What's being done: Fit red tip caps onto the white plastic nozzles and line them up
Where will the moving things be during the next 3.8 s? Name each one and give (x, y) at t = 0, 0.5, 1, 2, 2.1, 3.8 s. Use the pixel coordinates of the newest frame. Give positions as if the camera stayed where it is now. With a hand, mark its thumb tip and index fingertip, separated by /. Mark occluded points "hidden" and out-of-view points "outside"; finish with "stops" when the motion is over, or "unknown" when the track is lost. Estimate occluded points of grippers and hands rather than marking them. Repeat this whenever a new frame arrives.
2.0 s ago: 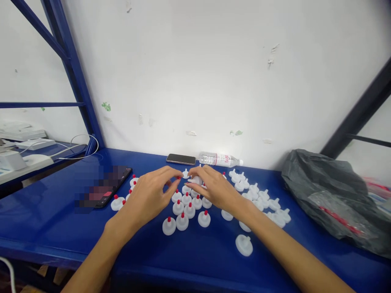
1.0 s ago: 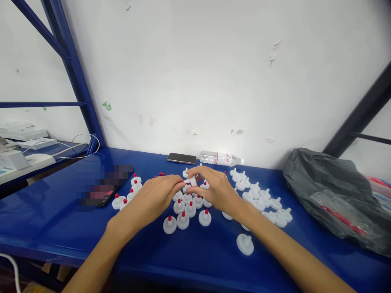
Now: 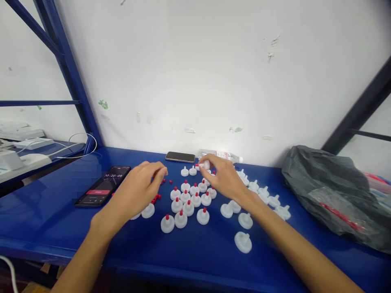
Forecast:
white plastic nozzle: (205, 165) (204, 170) (197, 178) (190, 180) stops
white plastic nozzle: hidden (198, 167) (198, 167) (198, 167) (198, 167) (204, 172)
red tip cap: (197, 168) (201, 166) (198, 169) (191, 175) stops
left hand: (168, 170)/(168, 179) (165, 184)/(175, 182) (170, 191)/(176, 183) (157, 195)/(176, 187) (158, 194)/(176, 187) (159, 191)/(164, 198)
right hand: (201, 168)/(198, 166) (203, 169)/(204, 169) (196, 174)/(199, 174) (204, 163)/(201, 165) (205, 161)/(202, 161) (202, 166)/(204, 169)

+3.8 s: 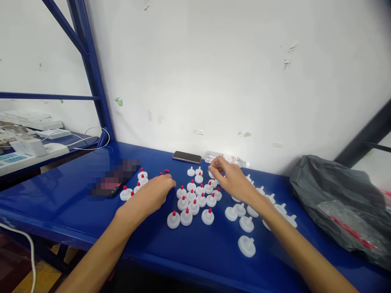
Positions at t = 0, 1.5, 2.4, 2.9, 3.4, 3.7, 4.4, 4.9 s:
white plastic nozzle: (212, 173) (197, 183) (216, 168) (214, 172) (207, 175) (206, 178) hidden hidden
white plastic nozzle: (199, 171) (199, 171) (199, 171) (199, 171) (199, 171) (199, 171) (204, 160) (204, 182)
red tip cap: hidden (192, 184) (208, 164) (213, 165) hidden hidden hidden hidden
left hand: (166, 188)/(170, 195) (190, 183)/(186, 192) (172, 170)/(169, 178) (169, 189)/(168, 190) (162, 189)/(163, 196) (163, 189)/(164, 196) (180, 174)/(181, 176) (192, 180)/(194, 179)
right hand: (211, 167)/(212, 170) (193, 191)/(188, 169) (207, 169)/(208, 169) (214, 166)/(214, 167) (206, 171)/(208, 170) (205, 166)/(206, 169) (210, 156)/(209, 158) (197, 186)/(195, 172)

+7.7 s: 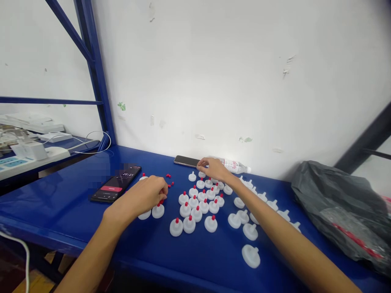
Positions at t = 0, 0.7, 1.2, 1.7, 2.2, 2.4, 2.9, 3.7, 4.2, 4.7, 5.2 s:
white plastic nozzle: (192, 177) (203, 174) (211, 196) (210, 198) (212, 195) (214, 194) (210, 185) (204, 187) (198, 172) (187, 179) (187, 179)
red tip cap: hidden hidden (205, 191) (205, 192) (204, 192) (204, 192) (200, 184) (197, 186) (192, 169) (188, 174) (188, 174)
left hand: (163, 195)/(163, 203) (182, 186)/(186, 189) (200, 193)/(206, 194) (202, 195)/(206, 198) (203, 193)/(206, 196) (203, 191)/(205, 195) (200, 186)/(201, 185) (197, 182)/(191, 197) (174, 235)/(182, 206) (192, 221)/(192, 205) (176, 218)/(184, 216)
right hand: (198, 168)/(198, 168) (200, 168)/(199, 168) (198, 204)/(200, 186) (197, 205)/(198, 189) (198, 201)/(203, 187) (201, 197)/(206, 186) (204, 193)/(203, 175) (200, 192)/(197, 178) (192, 171)/(194, 173) (200, 174)/(197, 174) (189, 235)/(185, 194)

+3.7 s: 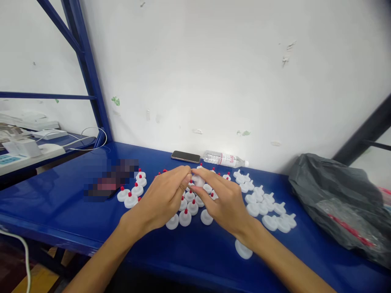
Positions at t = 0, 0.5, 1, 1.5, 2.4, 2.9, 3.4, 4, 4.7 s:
white plastic nozzle: (198, 181) (194, 167) (183, 174) (183, 174) (183, 174) hidden hidden hidden hidden
white plastic nozzle: hidden hidden hidden hidden hidden hidden hidden (239, 206) (211, 211)
bunch of red-capped white nozzles: (191, 208) (191, 208) (192, 202) (191, 197) (200, 181) (202, 176) (206, 178) stops
red tip cap: (191, 181) (188, 164) (184, 169) (184, 169) (184, 169) hidden hidden hidden hidden
left hand: (190, 176)/(185, 191) (168, 228)/(178, 201) (188, 215)/(188, 200) (171, 213)/(180, 211) (154, 199)/(160, 194) unknown
right hand: (194, 187)/(190, 172) (188, 166)/(190, 168) (195, 168)/(193, 169) (184, 228)/(180, 189) (190, 190)/(188, 182) (176, 195)/(171, 186) (208, 166)/(204, 165) (236, 208)/(238, 203) (207, 222)/(204, 202)

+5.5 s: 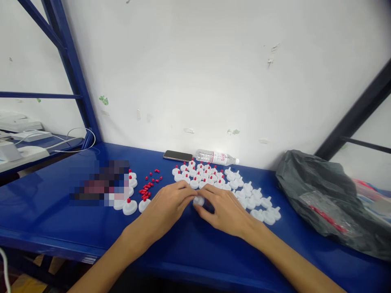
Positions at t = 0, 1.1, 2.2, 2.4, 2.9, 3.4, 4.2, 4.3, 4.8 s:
white plastic nozzle: (199, 201) (202, 195) (195, 203) (191, 206) (187, 200) (179, 185) stops
white plastic nozzle: hidden hidden hidden hidden (222, 194) (222, 194) (210, 204) stops
red tip cap: hidden (195, 190) hidden hidden (189, 194) (180, 180) stops
left hand: (192, 196)/(198, 201) (193, 195)/(189, 208) (187, 199)/(185, 209) (189, 197)/(182, 207) (159, 181)/(157, 188) (152, 188)/(153, 196) (154, 187)/(152, 195) (154, 185)/(151, 192) (149, 189)/(148, 196)
right hand: (197, 205)/(194, 198) (199, 204)/(194, 188) (191, 210)/(187, 195) (188, 216)/(188, 205) (191, 206)/(192, 213) (224, 174)/(228, 185) (206, 208)/(208, 199) (207, 212)/(208, 201) (205, 212)/(206, 202)

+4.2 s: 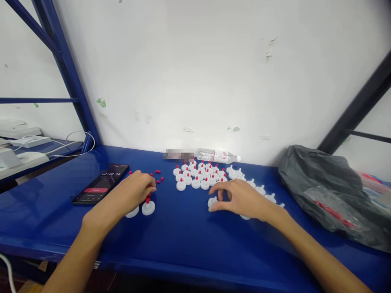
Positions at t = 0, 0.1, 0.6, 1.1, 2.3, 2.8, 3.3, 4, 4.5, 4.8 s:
white plastic nozzle: (213, 203) (213, 203) (211, 203) (210, 203) (206, 198) (206, 205) (207, 196) (207, 196) (213, 201) (214, 203)
red tip cap: hidden hidden hidden hidden (198, 198) hidden hidden (202, 195) (206, 199) (207, 199)
left hand: (155, 188)/(153, 197) (155, 186)/(153, 194) (150, 190)/(149, 197) (152, 188)/(151, 194) (201, 203)/(203, 203) (202, 203)/(204, 204) (201, 199)/(203, 199) (199, 196)/(193, 211) (206, 199)/(198, 222) (208, 199)/(202, 222)
right hand: (209, 208)/(210, 199) (210, 212)/(211, 201) (208, 211)/(209, 202) (208, 211)/(209, 202) (206, 205)/(201, 195) (204, 210)/(202, 204) (205, 203)/(200, 186) (206, 203)/(202, 187) (209, 210)/(206, 188) (209, 211)/(207, 190)

